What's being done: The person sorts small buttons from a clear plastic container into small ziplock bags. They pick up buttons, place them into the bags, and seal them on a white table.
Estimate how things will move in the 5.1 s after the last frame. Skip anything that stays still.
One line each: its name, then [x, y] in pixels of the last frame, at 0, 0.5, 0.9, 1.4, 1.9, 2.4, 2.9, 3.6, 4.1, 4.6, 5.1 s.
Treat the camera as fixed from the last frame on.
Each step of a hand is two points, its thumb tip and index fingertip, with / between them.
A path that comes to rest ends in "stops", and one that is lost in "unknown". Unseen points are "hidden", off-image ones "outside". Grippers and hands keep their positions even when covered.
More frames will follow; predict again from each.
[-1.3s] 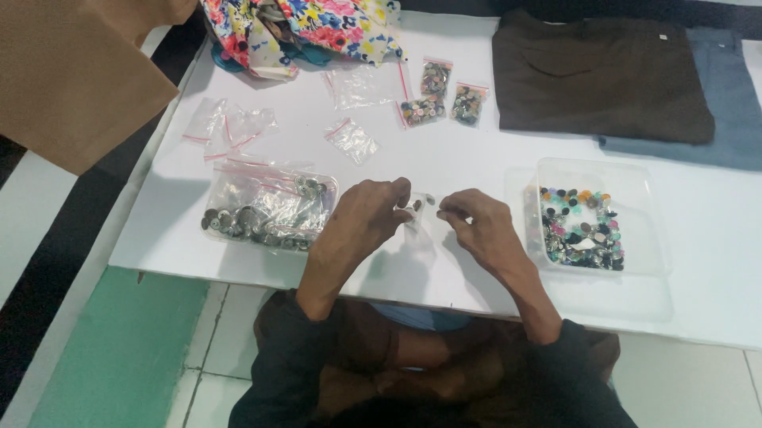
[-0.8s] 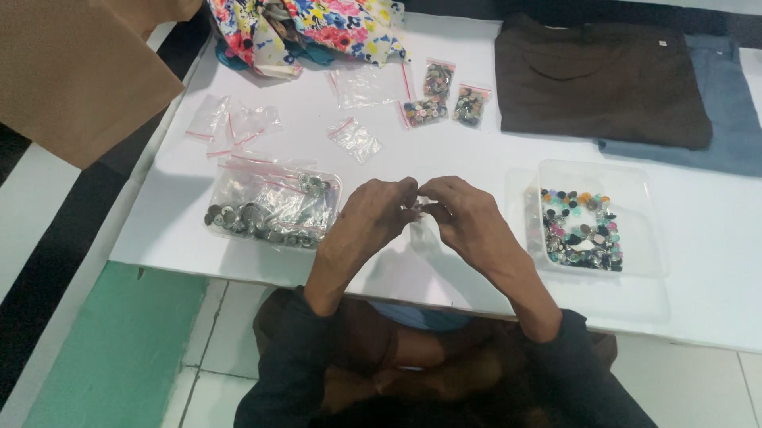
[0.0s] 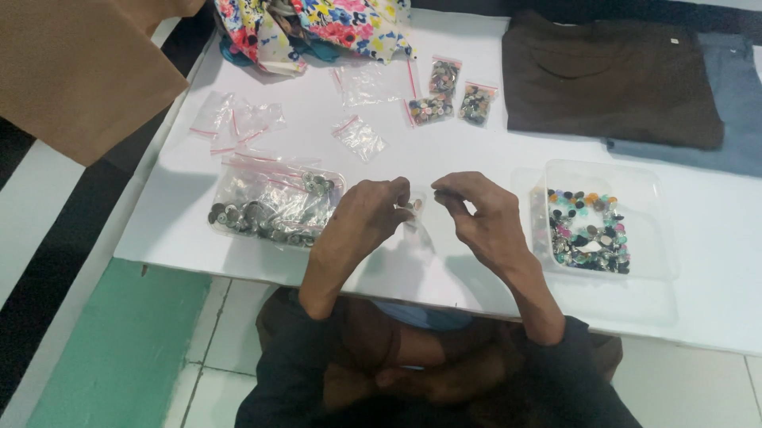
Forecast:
small clear ziplock bag of buttons: [414, 212] [424, 213] [435, 223] [428, 221] [425, 223] [412, 201] [260, 200] [252, 202] [266, 204] [269, 205] [293, 206]
left hand: [402, 216]/[405, 205] [413, 217]/[414, 207] [422, 223]/[427, 209] [432, 214]/[431, 207] [432, 211]/[432, 210] [396, 190]/[385, 176] [266, 220]/[249, 213] [274, 223]/[226, 210] [287, 215]/[268, 207] [261, 216]/[262, 210] [275, 222]/[275, 217]
right hand: [444, 195]/[434, 185] [434, 222]/[426, 208] [450, 223]/[438, 210] [448, 212]/[444, 196] [446, 211]/[441, 193] [432, 202]/[431, 189] [272, 168]/[269, 150] [278, 176]/[256, 164] [279, 184]/[263, 167] [287, 178]/[272, 159] [303, 169]/[298, 153]

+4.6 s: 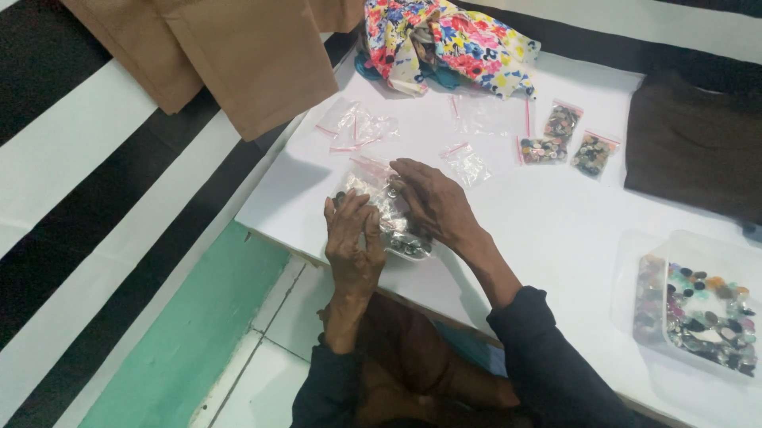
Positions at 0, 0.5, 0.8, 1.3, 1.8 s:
small clear ziplock bag of buttons: [385, 206] [410, 212] hidden hidden hidden
left hand: [376, 214]/[376, 209] [393, 222]/[391, 218] [511, 273]/[513, 270] [686, 309]/[709, 308] [698, 288]/[704, 291]
right hand: [401, 186]/[392, 166] [422, 181]/[419, 166] [517, 194]/[519, 188] [736, 299]/[722, 291] [756, 307]/[745, 300]

